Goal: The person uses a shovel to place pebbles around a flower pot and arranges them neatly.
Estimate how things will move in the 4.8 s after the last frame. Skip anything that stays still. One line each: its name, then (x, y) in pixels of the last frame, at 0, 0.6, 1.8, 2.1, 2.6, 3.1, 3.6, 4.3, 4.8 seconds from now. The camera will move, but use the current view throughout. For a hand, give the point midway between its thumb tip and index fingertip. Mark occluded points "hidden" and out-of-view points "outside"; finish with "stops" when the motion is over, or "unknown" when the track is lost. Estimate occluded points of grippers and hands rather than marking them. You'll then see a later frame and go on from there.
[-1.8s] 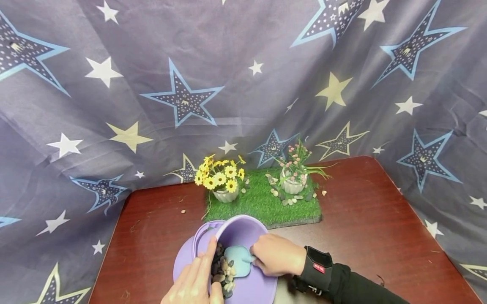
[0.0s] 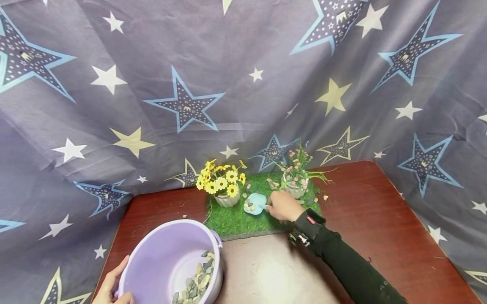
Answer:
light blue shovel: (259, 204) (253, 201) (253, 201) (253, 201) (249, 204) (250, 211) (251, 210) (239, 220) (239, 224)
right hand: (257, 209) (253, 197) (253, 196) (253, 197) (252, 201) (254, 209) (254, 211) (243, 221) (243, 225)

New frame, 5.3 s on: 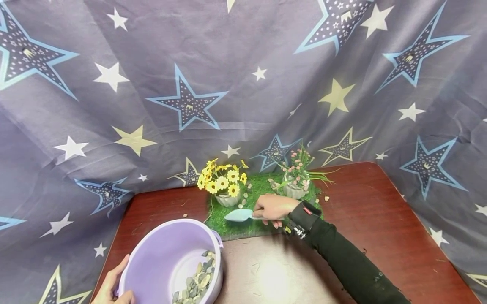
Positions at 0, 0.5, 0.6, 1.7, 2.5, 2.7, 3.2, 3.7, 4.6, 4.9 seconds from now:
purple plastic bucket: (171, 266) (203, 262) (216, 263) (230, 267) (226, 265) (210, 264) (167, 270) stops
light blue shovel: (243, 215) (225, 243) (219, 255) (238, 263) (240, 253) (250, 237) (259, 222) (230, 226) (235, 222) (232, 221)
scoop of pebbles: hidden hidden hidden hidden (225, 256) (234, 239) (246, 222) (217, 223) (226, 214) (226, 214)
left hand: (123, 273) (155, 260) (172, 259) (199, 261) (187, 257) (161, 258) (117, 284) (111, 289) stops
right hand: (249, 219) (238, 243) (234, 252) (246, 264) (251, 253) (262, 240) (264, 227) (234, 232) (234, 228) (230, 227)

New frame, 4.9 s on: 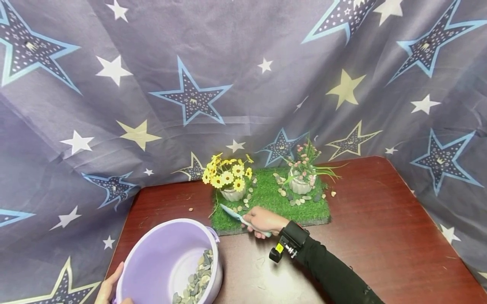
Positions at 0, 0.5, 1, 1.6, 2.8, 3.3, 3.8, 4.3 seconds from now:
purple plastic bucket: (170, 266) (170, 266) (170, 266) (223, 260) (232, 267) (223, 266) (172, 268) (167, 269)
light blue shovel: (237, 216) (235, 212) (239, 209) (226, 255) (241, 260) (239, 251) (255, 219) (231, 210)
scoop of pebbles: hidden hidden hidden hidden (224, 266) (222, 253) (240, 217) (221, 208)
left hand: (119, 281) (119, 282) (122, 279) (184, 259) (206, 261) (177, 259) (122, 277) (117, 282)
right hand: (235, 222) (233, 220) (238, 218) (237, 252) (249, 265) (249, 256) (259, 226) (233, 216)

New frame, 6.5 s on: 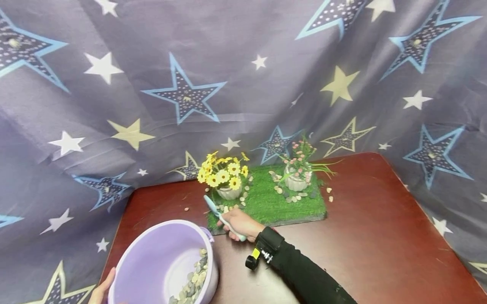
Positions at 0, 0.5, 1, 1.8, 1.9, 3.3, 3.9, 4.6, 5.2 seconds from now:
purple plastic bucket: hidden hidden (184, 255) (184, 255) (184, 256) (150, 234) (149, 226) (149, 224) hidden
light blue shovel: (216, 211) (213, 207) (199, 245) (203, 249) (203, 249) (362, 153) (351, 178) (349, 182) hidden
right hand: (211, 220) (215, 222) (217, 247) (217, 245) (218, 243) (359, 166) (348, 186) (345, 192) unknown

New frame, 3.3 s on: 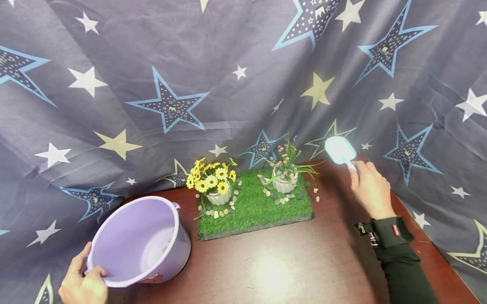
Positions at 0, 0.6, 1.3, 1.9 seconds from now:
purple plastic bucket: (140, 241) (138, 234) (139, 232) hidden
light blue shovel: (342, 153) (336, 178) (334, 181) hidden
right hand: (341, 165) (333, 186) (331, 191) unknown

